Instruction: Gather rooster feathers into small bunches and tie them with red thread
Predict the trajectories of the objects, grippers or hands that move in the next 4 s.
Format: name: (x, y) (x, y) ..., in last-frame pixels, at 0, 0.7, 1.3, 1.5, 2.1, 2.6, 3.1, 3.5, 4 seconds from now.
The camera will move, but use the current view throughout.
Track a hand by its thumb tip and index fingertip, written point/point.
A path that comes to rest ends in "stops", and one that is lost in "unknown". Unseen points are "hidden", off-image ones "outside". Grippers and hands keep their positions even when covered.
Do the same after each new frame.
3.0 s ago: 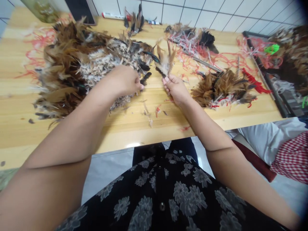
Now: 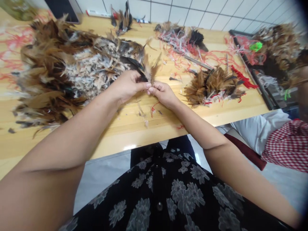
small bunch of brown and black feathers: (146, 68) (155, 63) (160, 61) (158, 59) (160, 57) (153, 62) (152, 65) stops
left hand: (158, 87)/(147, 87) (127, 76)/(123, 75) (138, 70)/(124, 69) (138, 66)/(130, 64) (145, 55)/(130, 54) (157, 69)/(143, 75) (160, 74)/(144, 80) (165, 74)/(148, 80) (163, 79)/(151, 83)
right hand: (137, 87)/(149, 94) (149, 73)/(155, 87) (153, 70)/(158, 83) (152, 72)/(158, 83) (152, 70)/(158, 81) (142, 73)/(150, 84) (142, 73)/(151, 87) (139, 79)/(150, 90) (142, 78)/(155, 91)

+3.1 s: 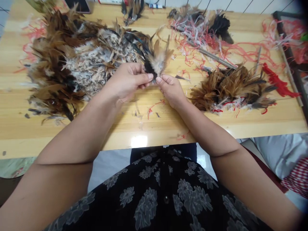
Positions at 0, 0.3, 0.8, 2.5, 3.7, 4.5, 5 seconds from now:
small bunch of brown and black feathers: (154, 60) (157, 60) (156, 60) (168, 46) (169, 50) (169, 52) (156, 59)
left hand: (161, 71)/(146, 76) (165, 72)/(149, 77) (166, 77)/(153, 81) (135, 59)/(138, 56) (139, 74)/(141, 66) (159, 66)/(145, 61) (156, 77)/(154, 73)
right hand: (143, 69)/(154, 85) (139, 76)/(151, 88) (142, 75)/(158, 90) (158, 58)/(162, 76) (155, 61)/(163, 78) (157, 58)/(162, 79) (143, 74)/(151, 85)

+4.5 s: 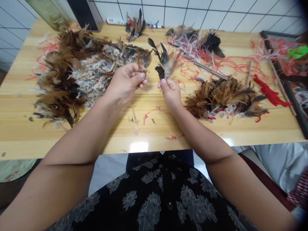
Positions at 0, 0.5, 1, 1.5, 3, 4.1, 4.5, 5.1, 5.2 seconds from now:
small bunch of brown and black feathers: (165, 64) (153, 70) (151, 71) (155, 69) (159, 63) (153, 68) (153, 68) (150, 70) (150, 69)
left hand: (154, 77)/(142, 72) (152, 86)/(150, 82) (148, 87)/(148, 80) (150, 87)/(146, 77) (136, 67)/(137, 63) (158, 83)/(144, 82) unknown
right hand: (154, 69)/(159, 88) (141, 83)/(148, 93) (143, 90)/(145, 95) (144, 89)/(149, 93) (153, 77)/(159, 88) (145, 78)/(153, 92) (144, 84)/(153, 93) (140, 86)/(153, 94) (139, 86)/(151, 94)

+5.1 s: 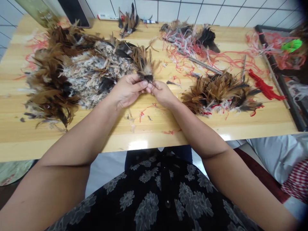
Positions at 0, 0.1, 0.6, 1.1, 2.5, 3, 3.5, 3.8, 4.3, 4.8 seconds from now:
small bunch of brown and black feathers: (145, 66) (144, 66) (136, 63) (138, 63) (142, 63) (142, 65) (141, 61) (160, 41) (156, 42) (153, 30)
left hand: (155, 82)/(145, 85) (155, 81)/(143, 84) (147, 72)/(139, 75) (151, 77)/(141, 79) (154, 77)/(142, 82) (156, 80)/(143, 84) (154, 77)/(143, 79) (151, 79)/(143, 73) (154, 87)/(153, 86) (181, 81)/(188, 76)
right hand: (135, 83)/(149, 91) (134, 83)/(147, 92) (135, 81)/(145, 86) (133, 84)/(146, 88) (132, 84)/(145, 85) (135, 85)/(146, 90) (134, 77)/(147, 86) (154, 56)/(163, 71) (158, 61)/(168, 74) (157, 59)/(162, 74)

